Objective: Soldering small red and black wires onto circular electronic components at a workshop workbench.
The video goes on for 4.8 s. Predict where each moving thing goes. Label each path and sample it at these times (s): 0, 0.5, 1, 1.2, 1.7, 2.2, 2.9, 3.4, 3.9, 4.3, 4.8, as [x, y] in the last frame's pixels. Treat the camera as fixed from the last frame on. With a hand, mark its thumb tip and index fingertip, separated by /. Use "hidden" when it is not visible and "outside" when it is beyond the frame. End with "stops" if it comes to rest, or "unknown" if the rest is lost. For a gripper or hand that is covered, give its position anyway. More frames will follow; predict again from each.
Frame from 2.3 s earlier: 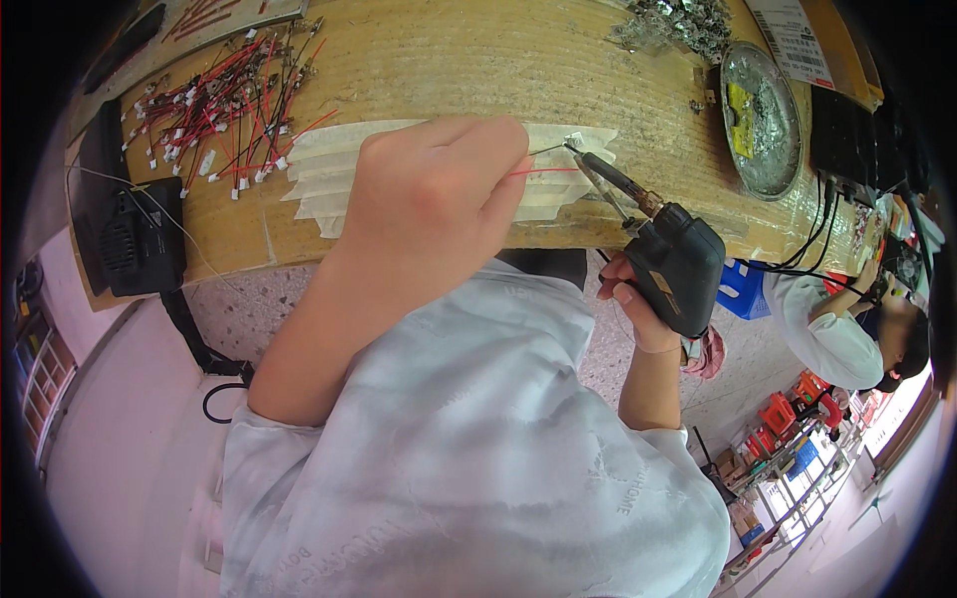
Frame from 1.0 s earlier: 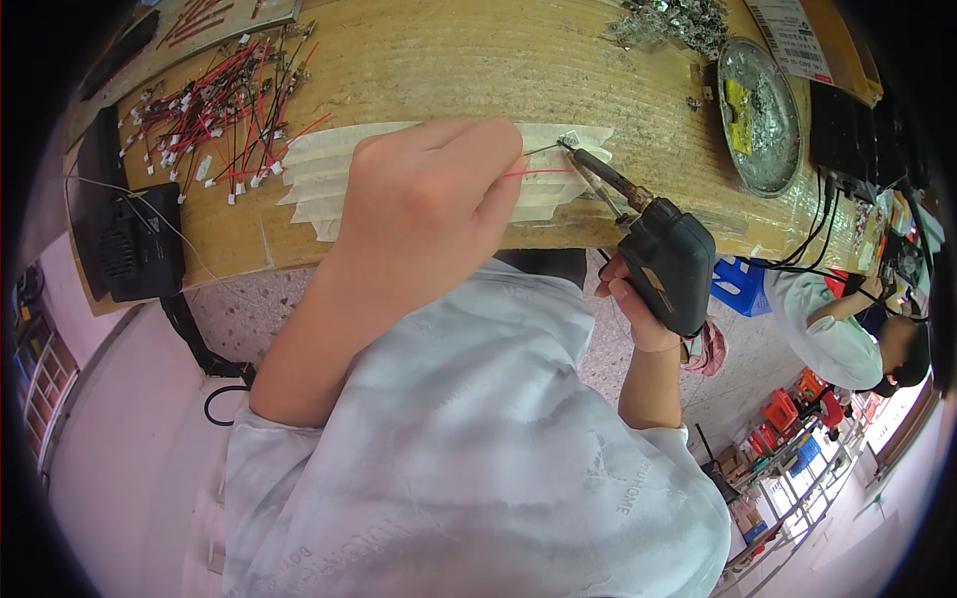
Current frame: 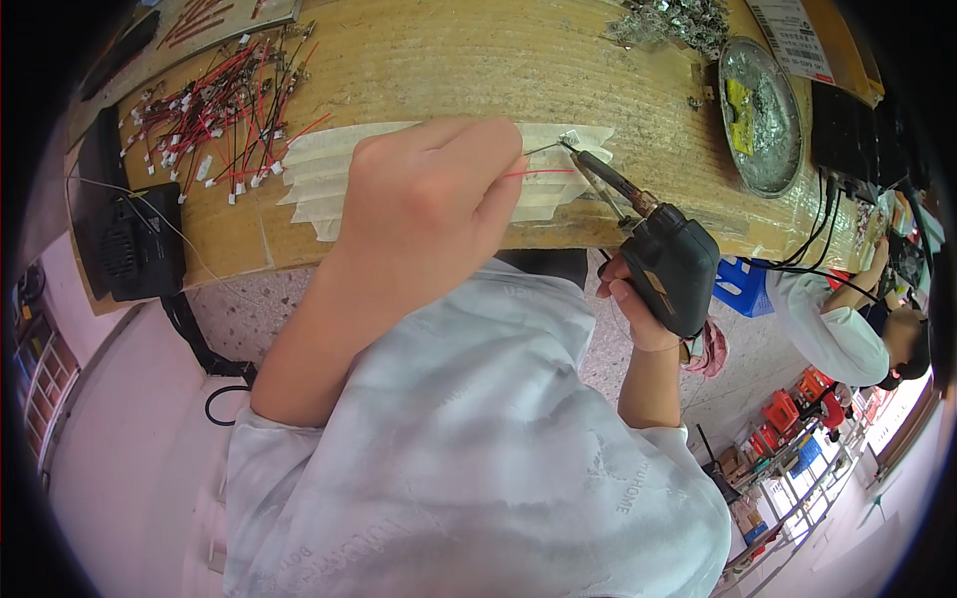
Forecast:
red and black wire lead: [532, 163] [532, 163] [532, 163] [532, 162] [533, 163] [533, 163] [533, 162] [543, 159] [552, 154] stops

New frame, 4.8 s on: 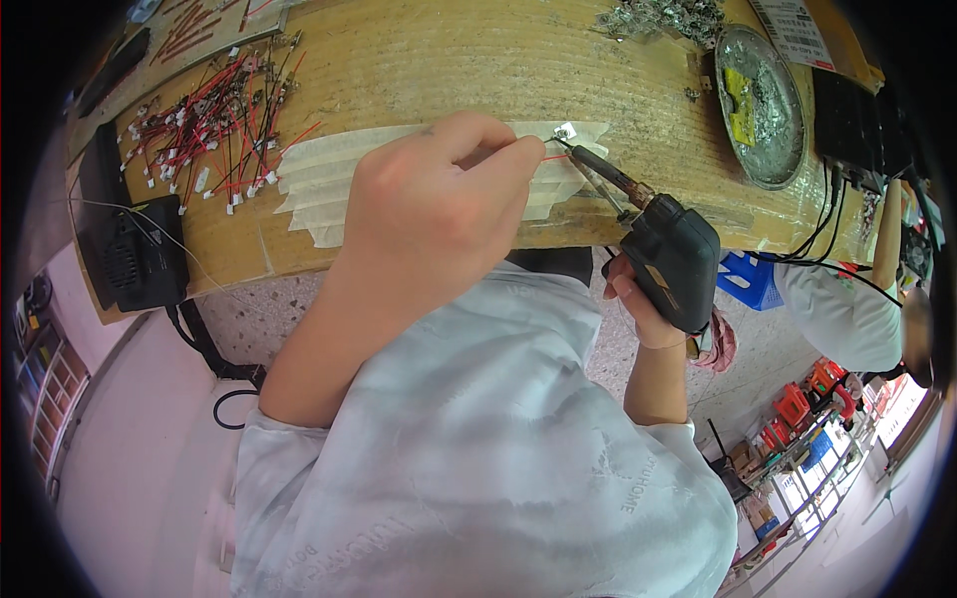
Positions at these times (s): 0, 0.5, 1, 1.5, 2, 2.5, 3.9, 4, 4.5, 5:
black soldering gun with red trigger: [671, 257] [673, 258] [675, 259] [669, 259] [667, 259] [663, 272] [758, 159] [757, 162] [757, 153] [753, 149]
left hand: [506, 167]/[536, 145] [505, 167]/[535, 146] [506, 167]/[534, 148] [506, 168]/[535, 147] [514, 167]/[529, 154] [503, 168]/[521, 152] [241, 115]/[227, 88] [258, 98]/[246, 70] outside unknown
right hand: [614, 290]/[614, 266] [613, 292]/[613, 267] [612, 288]/[615, 268] [612, 293]/[613, 269] [611, 291]/[613, 267] [613, 300]/[618, 281] [712, 244]/[692, 161] [712, 244]/[691, 166] [709, 229]/[687, 148] [699, 216]/[685, 144]

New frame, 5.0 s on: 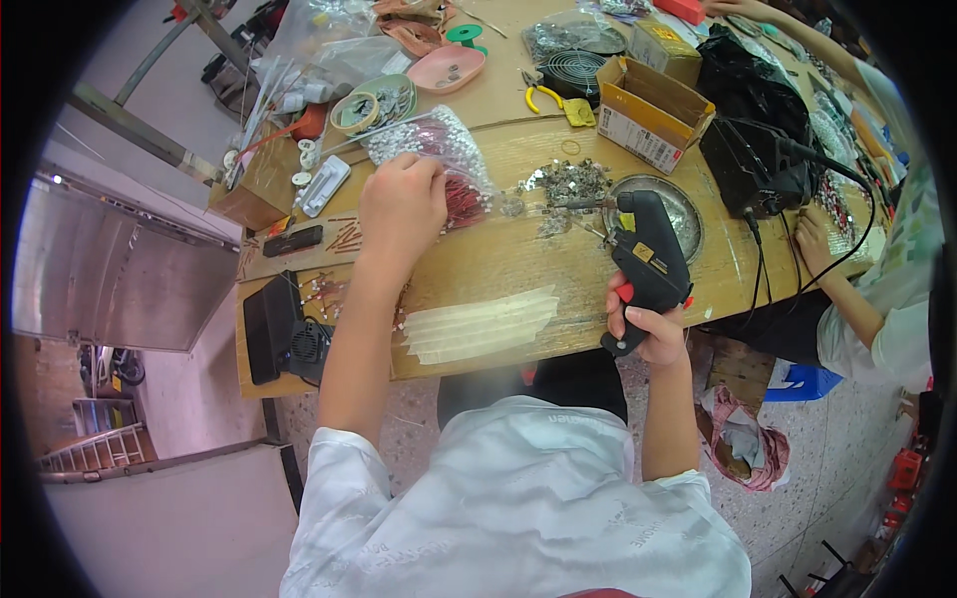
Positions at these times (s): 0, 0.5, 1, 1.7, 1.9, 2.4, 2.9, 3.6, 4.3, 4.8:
left hand: [435, 176]/[432, 173] [437, 158]/[433, 154] [459, 254]/[454, 254] [457, 323]/[451, 328] [459, 303]/[453, 305] [509, 227]/[511, 221] [533, 229]/[540, 223] [522, 291]/[514, 288] [523, 304]/[515, 299] [525, 304]/[517, 298]

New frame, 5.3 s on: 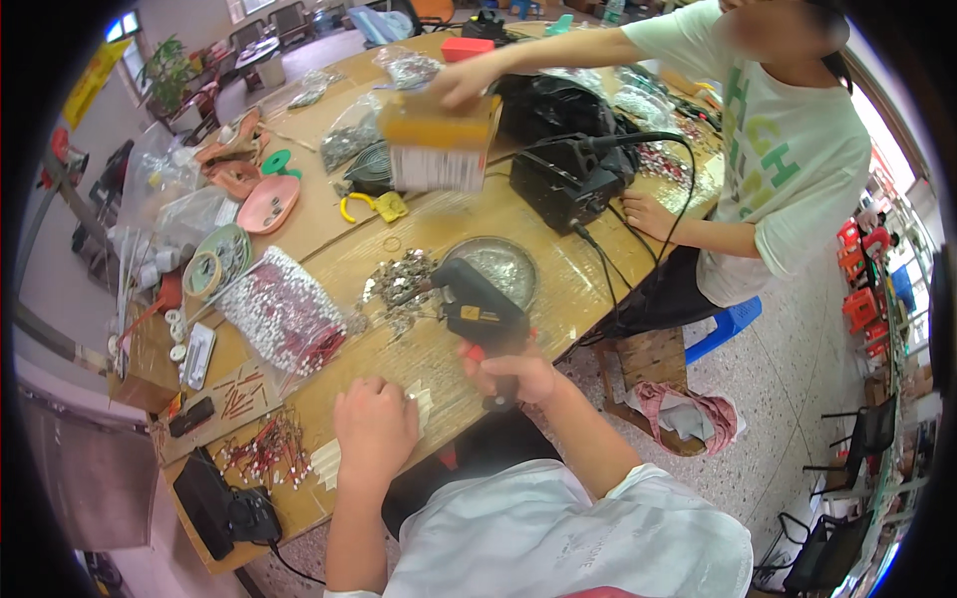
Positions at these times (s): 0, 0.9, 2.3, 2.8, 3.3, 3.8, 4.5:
black soldering gun with red trigger: [478, 309] [485, 310] [483, 314] [484, 312] [492, 284] stops
red and black wire lead: hidden hidden [325, 371] [361, 441] [357, 428] [340, 440] hidden
left hand: [407, 404]/[395, 401] [310, 341]/[309, 348] [310, 360]/[312, 359] [339, 427]/[341, 426] [335, 417]/[335, 415] [306, 416]/[303, 408] [322, 417]/[320, 408]
right hand: [484, 366]/[461, 350] [489, 362]/[462, 348] [489, 369]/[464, 352] [493, 363]/[466, 350] [506, 335]/[473, 327] stops

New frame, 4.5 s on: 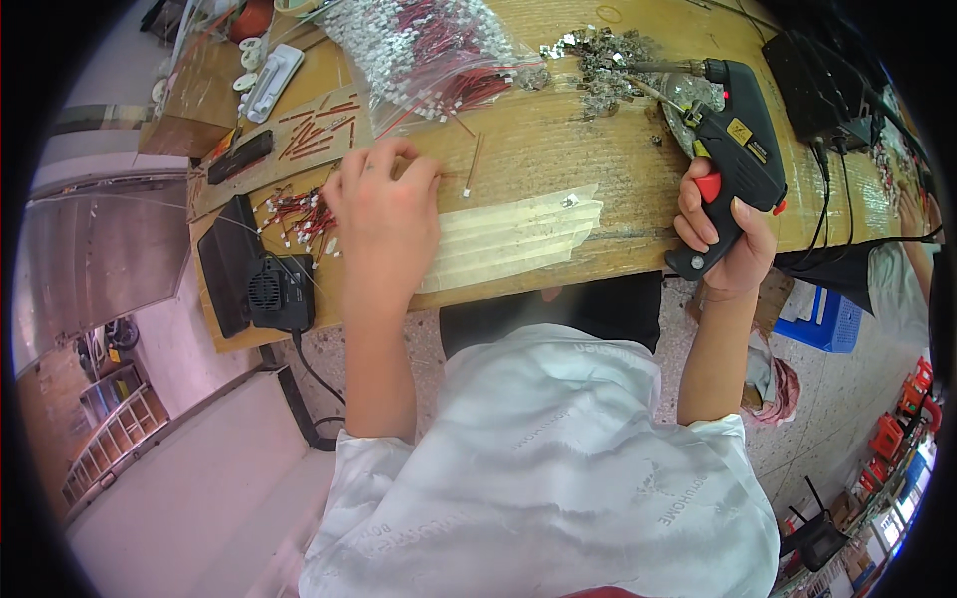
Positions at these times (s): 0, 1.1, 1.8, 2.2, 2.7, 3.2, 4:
black soldering gun with red trigger: [745, 138] [744, 187] [746, 200] [726, 196] [711, 228] [754, 216] [748, 215]
red and black wire lead: hidden [625, 258] [627, 262] [624, 251] [565, 256] [556, 232] [555, 230]
left hand: [426, 182]/[429, 168] [597, 258]/[599, 246] [625, 290]/[627, 246] [609, 258]/[615, 246] [540, 255]/[546, 241] [522, 248]/[532, 227] [517, 248]/[530, 226]
right hand: [739, 203]/[690, 160] [648, 251]/[667, 190] [647, 254]/[664, 202] [628, 245]/[646, 202] [608, 269]/[637, 218] [691, 276]/[678, 213] [686, 284]/[675, 220]

